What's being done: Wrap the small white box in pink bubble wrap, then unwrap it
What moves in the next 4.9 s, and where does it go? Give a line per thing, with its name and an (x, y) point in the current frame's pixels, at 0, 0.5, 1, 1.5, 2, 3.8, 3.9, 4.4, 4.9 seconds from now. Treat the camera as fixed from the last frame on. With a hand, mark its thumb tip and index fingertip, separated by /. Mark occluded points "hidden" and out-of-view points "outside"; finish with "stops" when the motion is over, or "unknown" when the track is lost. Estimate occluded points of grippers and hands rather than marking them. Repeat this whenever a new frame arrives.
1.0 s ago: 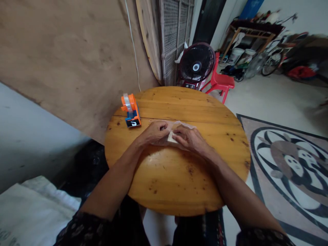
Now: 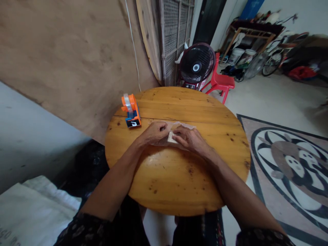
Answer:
pink bubble wrap sheet: (172, 132) (172, 132) (172, 132) (172, 132) (171, 132) (168, 130) (167, 129) (170, 128) (178, 122)
left hand: (167, 131)/(166, 134) (167, 132)/(165, 134) (166, 133)/(166, 134) (166, 133)/(166, 134) (164, 133)/(166, 132) (160, 133)/(151, 123) (161, 134)/(149, 124) (165, 131)/(164, 131) (176, 130)/(174, 132)

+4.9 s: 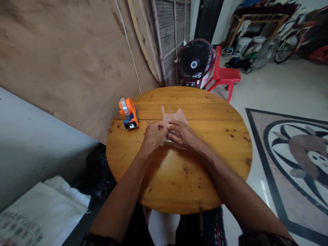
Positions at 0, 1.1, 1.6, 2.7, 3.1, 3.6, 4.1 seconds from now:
small white box: (168, 137) (173, 138) (172, 138) (175, 140) (173, 142) (167, 143) (169, 142)
pink bubble wrap sheet: (172, 121) (175, 127) (176, 128) (175, 128) (170, 127) stops
left hand: (169, 129)/(168, 131) (170, 136)/(172, 136) (169, 136)/(170, 137) (171, 140)/(174, 139) (170, 139)/(174, 131) (164, 141)/(168, 129) (163, 137)/(167, 134)
right hand: (168, 136)/(166, 132) (180, 134)/(173, 131) (184, 133)/(184, 128) (178, 134)/(183, 137) (172, 133)/(177, 134) (170, 137)/(171, 131) (173, 142)/(169, 131)

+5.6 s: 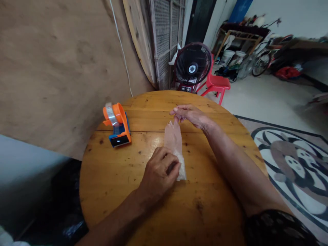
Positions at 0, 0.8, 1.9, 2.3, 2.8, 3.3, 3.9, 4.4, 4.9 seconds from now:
pink bubble wrap sheet: (174, 148) (175, 150) (177, 151) stops
right hand: (172, 109)/(172, 115) (175, 132)/(171, 118) (173, 123)/(174, 124) (175, 123)/(177, 124) (182, 119)/(181, 118) (186, 129)/(182, 127) (187, 133)/(183, 135) (178, 128)/(175, 130) (175, 130)/(173, 130)

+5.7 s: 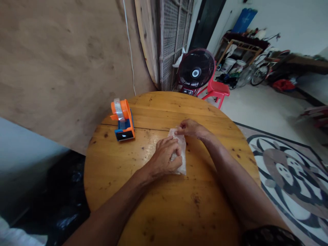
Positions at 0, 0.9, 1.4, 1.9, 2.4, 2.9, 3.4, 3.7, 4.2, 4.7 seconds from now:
small white box: (178, 161) (179, 161) (182, 162) (181, 162) (178, 165) (176, 167) (178, 167) (179, 166) (180, 168) (180, 161)
pink bubble wrap sheet: (179, 150) (179, 148) (177, 147) (179, 147) (178, 161) (176, 166) (178, 167) (179, 166) (180, 166) (180, 159)
left hand: (178, 159)/(180, 157) (178, 158)/(179, 157) (182, 159)/(180, 160) (180, 159)/(180, 161) (179, 158)/(170, 149) (173, 170)/(176, 151) (171, 171)/(177, 158) (171, 172)/(178, 157) (176, 171)/(178, 166) (181, 161)/(174, 161)
right hand: (176, 133)/(181, 133) (174, 131)/(173, 125) (173, 132)/(172, 128) (175, 130)/(173, 126) (181, 158)/(179, 146) (182, 169)/(179, 156) (183, 186)/(172, 176) (186, 190)/(176, 179) (183, 177)/(182, 152) (178, 166)/(183, 137)

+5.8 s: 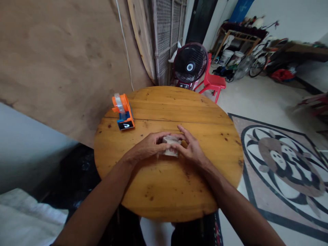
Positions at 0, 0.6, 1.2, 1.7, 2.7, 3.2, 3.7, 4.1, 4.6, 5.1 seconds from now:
left hand: (172, 147)/(177, 135) (172, 148)/(176, 139) (172, 145)/(175, 141) (167, 138)/(172, 137) (168, 140)/(172, 134) (168, 142)/(171, 133) (169, 141)/(171, 132) (164, 146)/(166, 131) (165, 147)/(172, 137) (161, 146)/(168, 143)
right hand: (172, 146)/(176, 125) (178, 135)/(177, 132) (177, 141)/(173, 142) (177, 149)/(166, 141) (172, 150)/(175, 133) (173, 148)/(176, 131) (173, 147)/(174, 131) (177, 151)/(178, 131) (176, 148)/(172, 138) (177, 148)/(174, 138)

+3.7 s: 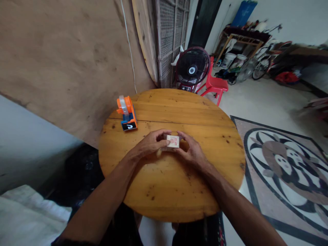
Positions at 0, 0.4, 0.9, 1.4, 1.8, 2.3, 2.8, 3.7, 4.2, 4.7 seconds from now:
left hand: (170, 142)/(172, 133) (165, 147)/(167, 132) (166, 148)/(174, 138) (163, 147)/(169, 144) (163, 144)/(169, 138) (162, 148)/(167, 133) (164, 148)/(168, 138) stops
right hand: (174, 148)/(176, 132) (178, 152)/(180, 132) (177, 149)/(174, 139) (178, 149)/(175, 139) (178, 147)/(175, 138) (176, 150)/(178, 133) (174, 149)/(175, 138) stops

